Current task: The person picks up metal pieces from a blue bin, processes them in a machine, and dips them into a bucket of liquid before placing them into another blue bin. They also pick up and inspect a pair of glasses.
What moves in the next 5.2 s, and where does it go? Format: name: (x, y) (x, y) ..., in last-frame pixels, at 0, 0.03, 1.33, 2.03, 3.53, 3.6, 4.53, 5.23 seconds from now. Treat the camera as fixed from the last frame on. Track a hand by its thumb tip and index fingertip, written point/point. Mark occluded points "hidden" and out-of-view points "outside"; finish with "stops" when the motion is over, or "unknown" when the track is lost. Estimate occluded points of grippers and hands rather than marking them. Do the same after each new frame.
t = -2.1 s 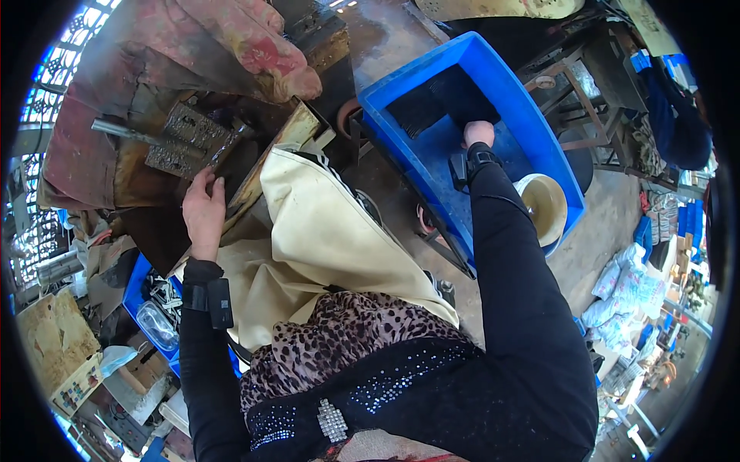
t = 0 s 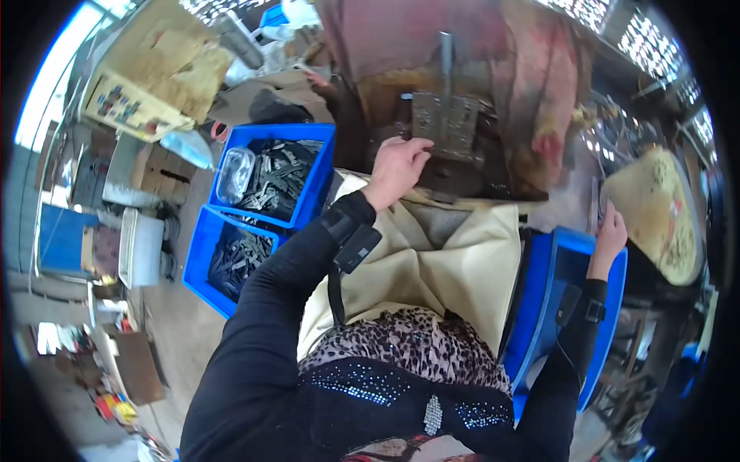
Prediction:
red-framed glasses: hidden hidden (109, 40) hidden (269, 187) (270, 190) (248, 273) hidden
left hand: (423, 159)/(428, 143) (412, 157)/(419, 139) (83, 75)/(78, 59) unknown
right hand: (608, 202)/(600, 209) (600, 186)/(595, 191) (458, 43)/(476, 44) (454, 39)/(470, 42) (451, 33)/(470, 37) (451, 33)/(469, 36) (452, 34)/(469, 37) (443, 35)/(460, 39)

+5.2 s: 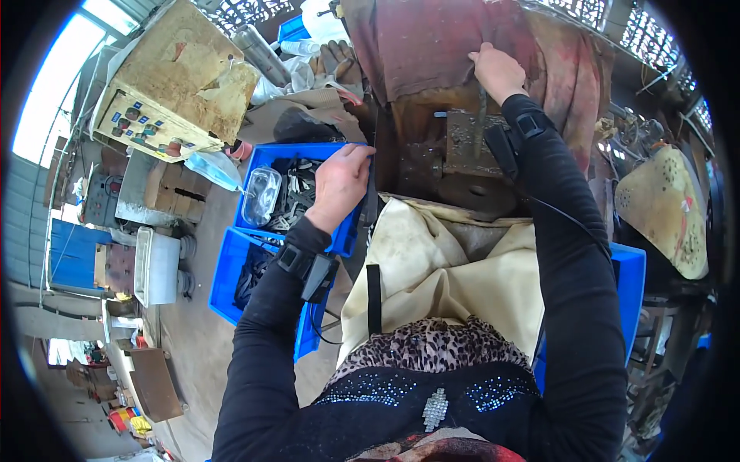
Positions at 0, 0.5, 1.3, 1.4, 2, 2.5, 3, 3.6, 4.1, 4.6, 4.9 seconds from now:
hinged metal clamp plate with lever handle: (475, 141) (476, 141) (480, 187) (480, 187) (486, 194) (486, 194) (486, 194) (486, 194) (486, 194) (481, 191) (481, 189)
flat dark metal strip: hidden hidden hidden (462, 168) (503, 161) (506, 185) (510, 190) (508, 189) (496, 265) (479, 274) (474, 273)
flat dark metal strip: hidden hidden hidden hidden hidden hidden hidden (322, 219) (390, 130) (472, 165) (474, 167)
left hand: (367, 160)/(373, 153) (408, 151)/(413, 144) (432, 170)/(431, 171) (431, 172)/(430, 175) (455, 208)/(449, 208) (316, 206)/(321, 196) (319, 208)/(325, 202) (325, 226)/(326, 221) (378, 148)/(384, 131) (444, 165)/(462, 161) (441, 166)/(462, 162)
right hand: (471, 52)/(486, 55) (476, 57)/(486, 59) (474, 261)/(479, 254) (473, 263)/(478, 254) (484, 169)/(476, 166) (524, 173)/(489, 187) (525, 177)/(493, 190) (520, 183)/(492, 194) (479, 275)/(480, 254) (478, 274)/(476, 255) (474, 268)/(476, 253)

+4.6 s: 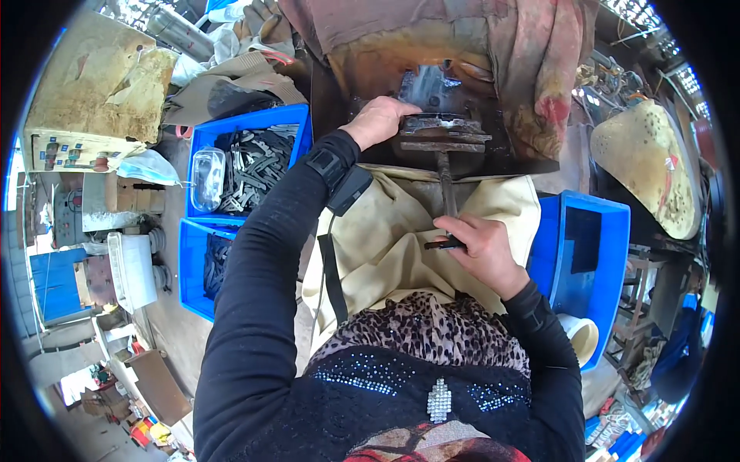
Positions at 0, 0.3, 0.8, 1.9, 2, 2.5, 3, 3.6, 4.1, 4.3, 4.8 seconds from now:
red-framed glasses: hidden hidden hidden (232, 274) (207, 263) (214, 260) (272, 341) (264, 345) (175, 386) (171, 392) (152, 392)
hinged metal clamp plate with lever handle: (443, 144) (443, 143) (428, 117) (425, 106) stops
flat dark metal strip: (446, 244) (441, 243) (466, 122) (438, 32) (419, 75) (370, 141) (406, 168) (387, 165) (365, 163) hidden hidden
flat dark metal strip: (430, 117) (433, 118) (409, 88) hidden hidden hidden hidden hidden hidden hidden hidden
left hand: (398, 117)/(419, 111) (395, 119)/(419, 112) (318, 124)/(326, 100) (236, 274)/(235, 274) (219, 275)/(221, 276) (202, 261)/(192, 259) (222, 275)/(221, 279) (213, 284)/(206, 288) (137, 352)/(115, 326) (140, 386)/(112, 360) (145, 416)/(120, 397)
right hand: (446, 244)/(442, 223) (441, 237)/(442, 221) (455, 127)/(455, 106) (439, 47)/(450, 31) (425, 92)/(431, 78) (396, 159)/(382, 140) (429, 182)/(414, 159) (426, 184)/(409, 165) (390, 177)/(362, 153) (372, 186)/(340, 163) (264, 246)/(209, 251)

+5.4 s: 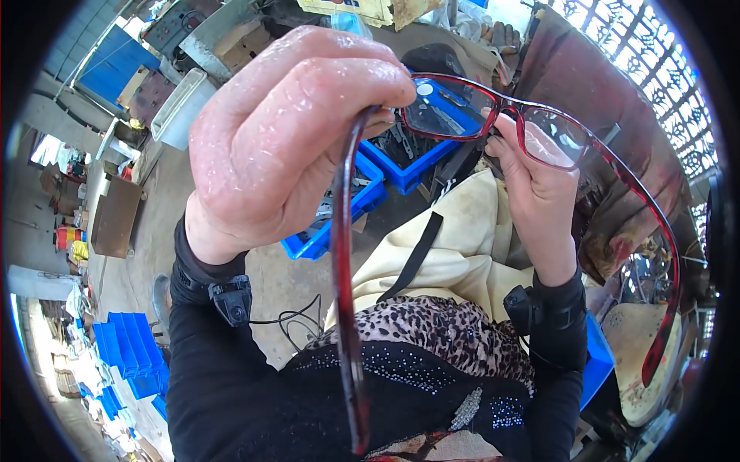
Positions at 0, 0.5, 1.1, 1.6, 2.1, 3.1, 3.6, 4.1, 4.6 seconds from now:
red-framed glasses: (505, 113) (508, 111) (512, 109) (514, 109) (519, 105) hidden outside hidden hidden
flat dark metal strip: hidden hidden hidden hidden hidden (531, 150) (596, 232) (627, 159) (640, 154)
right hand: (497, 143)/(490, 116) (493, 149)/(483, 122) (493, 148)/(483, 121) (505, 145)/(496, 117) (493, 144)/(493, 114) (537, 176)/(540, 159) (594, 235)/(600, 227) (615, 156)/(620, 153) (638, 162)/(625, 146)

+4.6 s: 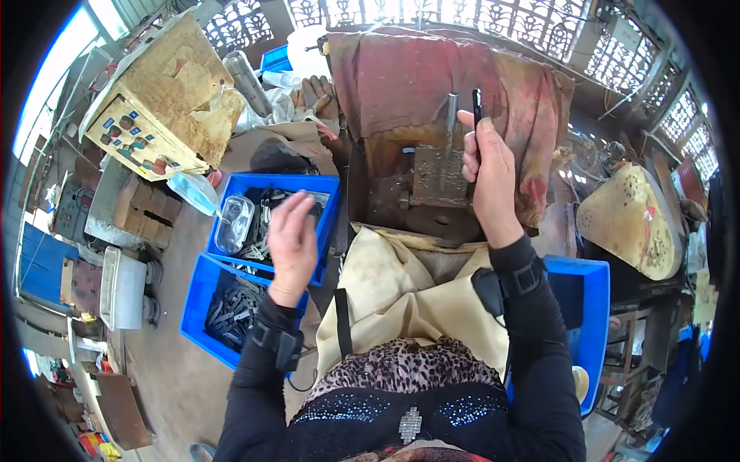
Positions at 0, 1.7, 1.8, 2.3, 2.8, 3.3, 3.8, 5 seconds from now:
hinged metal clamp plate with lever handle: (442, 174) (443, 174) (443, 174) (443, 173) (441, 175) (437, 186) (446, 217) hidden
flat dark metal strip: (478, 113) (447, 88) (446, 87) (447, 83) (445, 83) (449, 169) (442, 280) (468, 209)
flat dark metal strip: hidden hidden hidden hidden hidden hidden (421, 198) (458, 230)
left hand: (308, 219)/(311, 199) (390, 205)/(386, 198) (393, 205)/(388, 198) (394, 208)/(389, 200) (393, 208)/(388, 199) (393, 201)/(389, 176) (402, 199)/(398, 197) (445, 238)/(439, 234)
right hand: (479, 125)/(459, 118) (439, 94)/(453, 94) (441, 93)/(455, 96) (444, 91)/(454, 93) (442, 91)/(452, 92) (453, 147)/(462, 146) (446, 288)/(444, 274) (455, 208)/(452, 198)

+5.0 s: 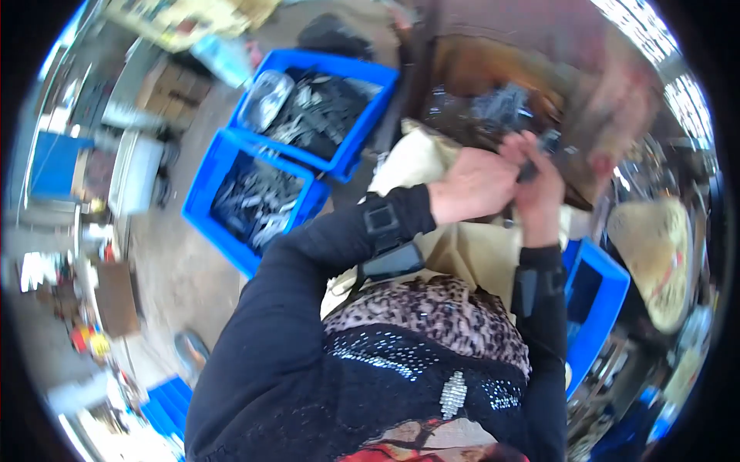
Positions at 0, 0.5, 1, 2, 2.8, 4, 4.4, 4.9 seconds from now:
hinged metal clamp plate with lever handle: hidden hidden hidden (505, 154) (505, 154) (511, 153) (516, 144) (514, 108)
flat dark metal strip: (540, 154) (537, 157) (511, 134) (529, 142) (557, 131) (493, 224) (514, 216) (570, 37)
flat dark metal strip: (526, 171) (514, 173) (497, 136) (523, 143) (555, 131) (493, 224) (514, 216) (570, 37)
flat dark metal strip: hidden hidden hidden (313, 99) (480, 88) (499, 130) (502, 123) hidden
left hand: (509, 173)/(503, 166) (518, 158)/(515, 165) (481, 138)/(488, 135) (319, 112)/(320, 109) (456, 69)/(455, 53) (463, 119)/(477, 119) (460, 104)/(471, 97) (458, 115)/(455, 113)
right hand: (528, 146)/(526, 135) (516, 169)/(496, 160) (506, 162)/(481, 156) (522, 164)/(509, 151) (539, 138)/(531, 136) (484, 234)/(496, 215) (504, 211)/(513, 192) (557, 36)/(564, 37)

